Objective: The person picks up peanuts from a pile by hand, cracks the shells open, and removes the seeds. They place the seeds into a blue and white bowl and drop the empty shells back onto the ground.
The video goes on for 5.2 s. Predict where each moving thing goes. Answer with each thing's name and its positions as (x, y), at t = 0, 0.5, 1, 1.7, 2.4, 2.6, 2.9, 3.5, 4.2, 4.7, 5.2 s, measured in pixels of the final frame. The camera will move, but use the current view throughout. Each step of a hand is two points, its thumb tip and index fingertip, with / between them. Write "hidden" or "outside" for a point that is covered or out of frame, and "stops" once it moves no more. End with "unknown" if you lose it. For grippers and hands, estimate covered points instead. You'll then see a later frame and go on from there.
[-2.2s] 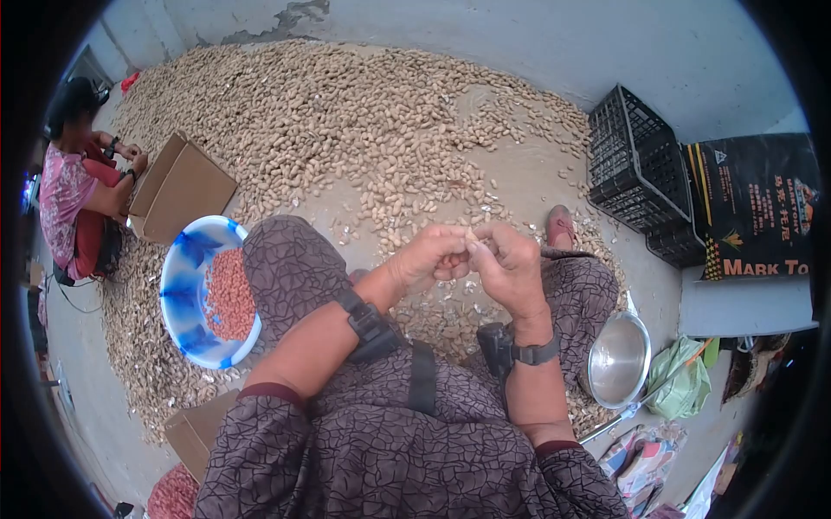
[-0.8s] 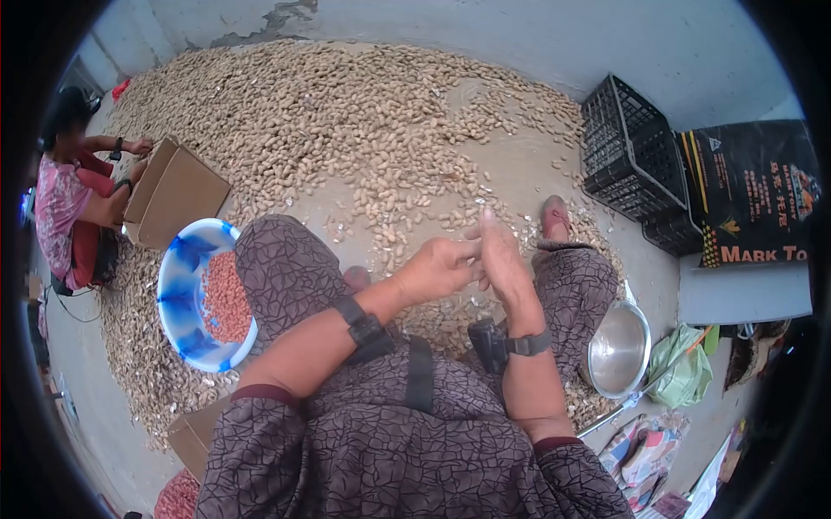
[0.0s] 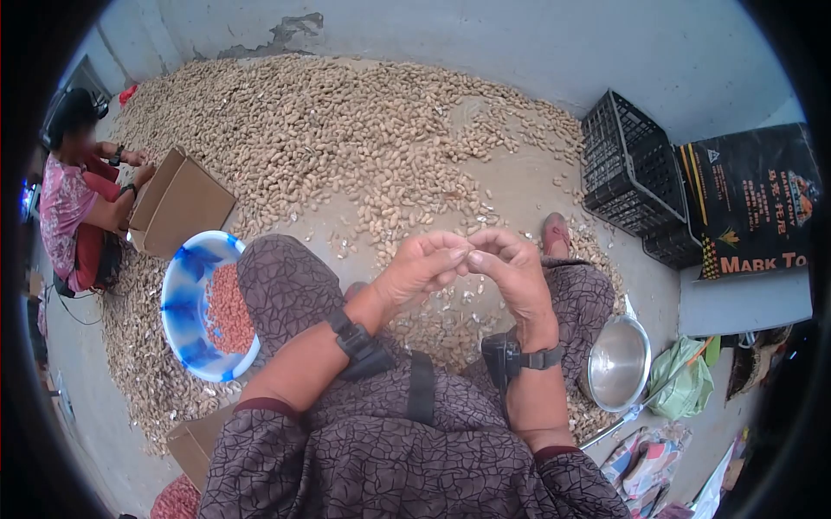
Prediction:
left hand: (459, 250)/(468, 248) (456, 254)/(471, 251) (454, 247)/(479, 253) (467, 246)/(481, 250) (460, 231)/(475, 251) (450, 223)/(468, 243) (447, 229)/(462, 246) (434, 196)/(452, 210) (444, 192)/(462, 205) (438, 196)/(457, 208) (433, 192)/(450, 205)
right hand: (473, 255)/(467, 245) (471, 256)/(463, 242) (460, 262)/(444, 250) (453, 248)/(442, 247) (474, 240)/(472, 228) (550, 222)/(548, 208) (648, 219)/(646, 214) (546, 272)/(544, 270) (525, 291)/(523, 290) (523, 297)/(523, 298) (522, 301)/(521, 301)

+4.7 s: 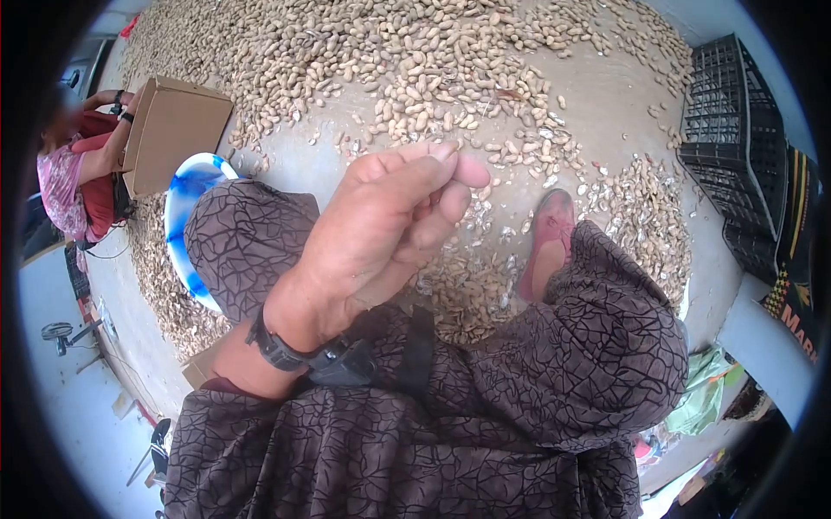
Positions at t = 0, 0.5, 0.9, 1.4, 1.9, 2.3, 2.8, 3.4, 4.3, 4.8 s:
peanut pod: hidden hidden hidden hidden (691, 231) (519, 288) (398, 258) (412, 286) (439, 271) (426, 282)
left hand: (444, 150)/(483, 177) (433, 142)/(470, 171) (443, 140)/(479, 163) (427, 134)/(460, 149) (453, 191)/(484, 202) (424, 256)/(473, 227) (388, 271)/(420, 252) (405, 299)/(419, 279) (423, 242)/(454, 253) (448, 250)/(451, 294)
right hand: (577, 244)/(576, 244) (574, 246)/(574, 247) (571, 252)/(571, 253) (564, 223)/(563, 225) (701, 241)/(699, 239) (548, 321)/(556, 295) (408, 286)/(410, 271) (417, 294)/(424, 286) (457, 291)/(450, 276) (442, 302)/(439, 293)

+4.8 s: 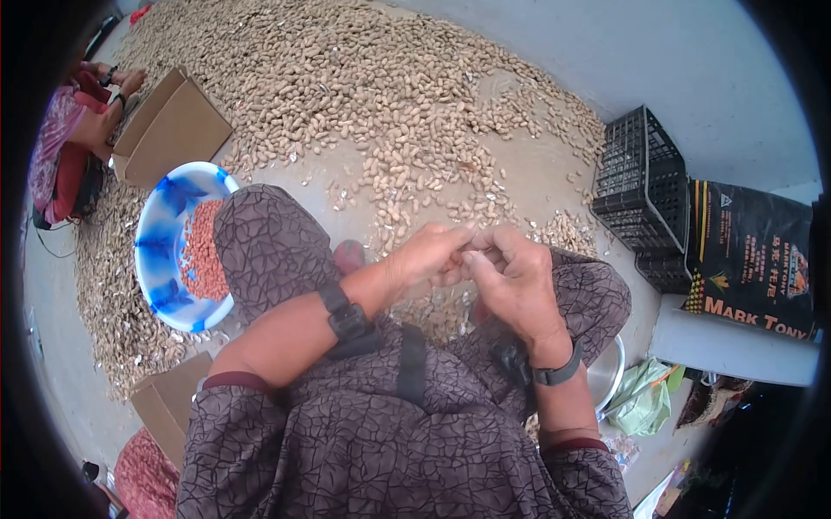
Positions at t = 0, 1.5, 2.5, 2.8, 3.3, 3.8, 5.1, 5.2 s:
small peanut pod: hidden hidden hidden hidden hidden hidden (421, 165) (442, 154)
handful of red peanut seeds: hidden (390, 146) (428, 133) (433, 136) (435, 138) (436, 140) (412, 184) (420, 180)
left hand: (478, 228)/(479, 257) (404, 119)/(415, 135) (430, 108)/(444, 131) (435, 115)/(446, 142) (439, 113)/(450, 136) (435, 121)/(444, 147) (426, 145)/(439, 179) (428, 155)/(435, 179)
right hand: (478, 257)/(476, 251) (438, 249)/(439, 249) (437, 245)/(437, 244) (445, 242)/(442, 243) (426, 263)/(428, 264) (427, 270)/(428, 269) (425, 165)/(422, 159) (454, 145)/(452, 144)

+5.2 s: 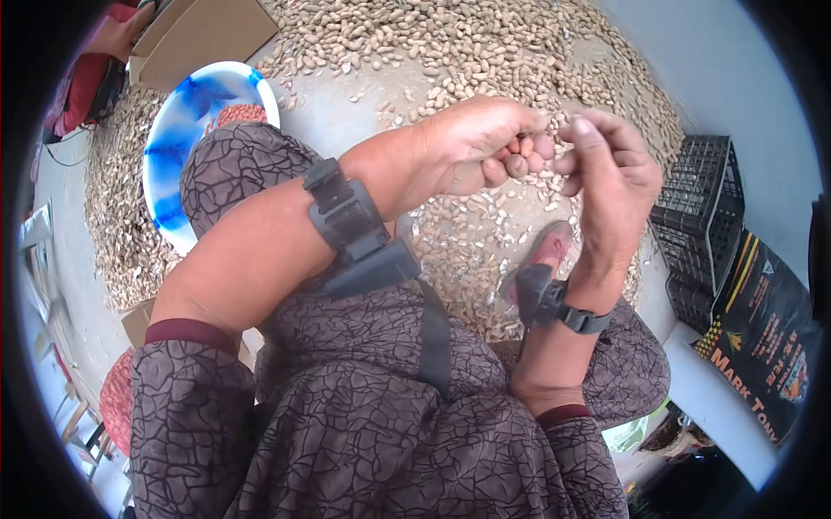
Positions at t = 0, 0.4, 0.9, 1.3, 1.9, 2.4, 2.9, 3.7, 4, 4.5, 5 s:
handful of red peanut seeds: (521, 145) (546, 84) (560, 80) hidden hidden hidden hidden hidden (520, 35) hidden hidden
handful of peanut pods: hidden hidden hidden hidden hidden hidden hidden hidden (452, 218) (480, 178) (490, 177)
left hand: (540, 119)/(541, 152) (572, 57)/(580, 90) (568, 65)/(569, 82) (558, 105)/(570, 100) (550, 43)/(570, 63) (537, 96)/(552, 44) (547, 112)/(554, 59) (553, 83)/(569, 74) (535, 3)/(551, 32) (504, 15)/(513, 50) unknown
right hand: (583, 123)/(578, 119) (467, 197)/(465, 198) (441, 227)/(441, 227) (457, 249)/(464, 257) (464, 223)/(463, 224) (454, 188)/(451, 185) (467, 201)/(452, 205) (437, 210)/(434, 209) (448, 201)/(442, 199) (481, 159)/(479, 162) (498, 156)/(496, 161)

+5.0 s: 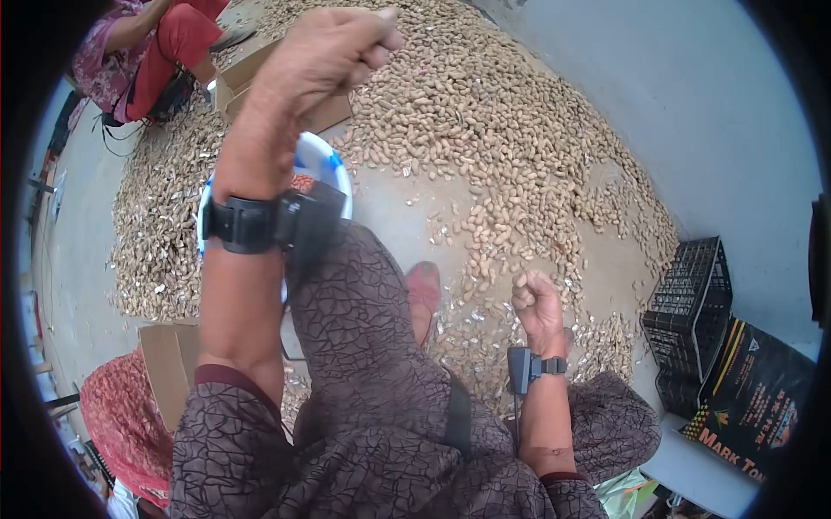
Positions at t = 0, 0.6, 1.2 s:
handful of peanut pods: (522, 291) (534, 289) (573, 303)
left hand: (401, 11)/(397, 43) (299, 152)/(286, 163) (553, 175)/(576, 141)
right hand: (530, 275)/(528, 278) (543, 274)/(542, 278) (590, 289)/(585, 292)

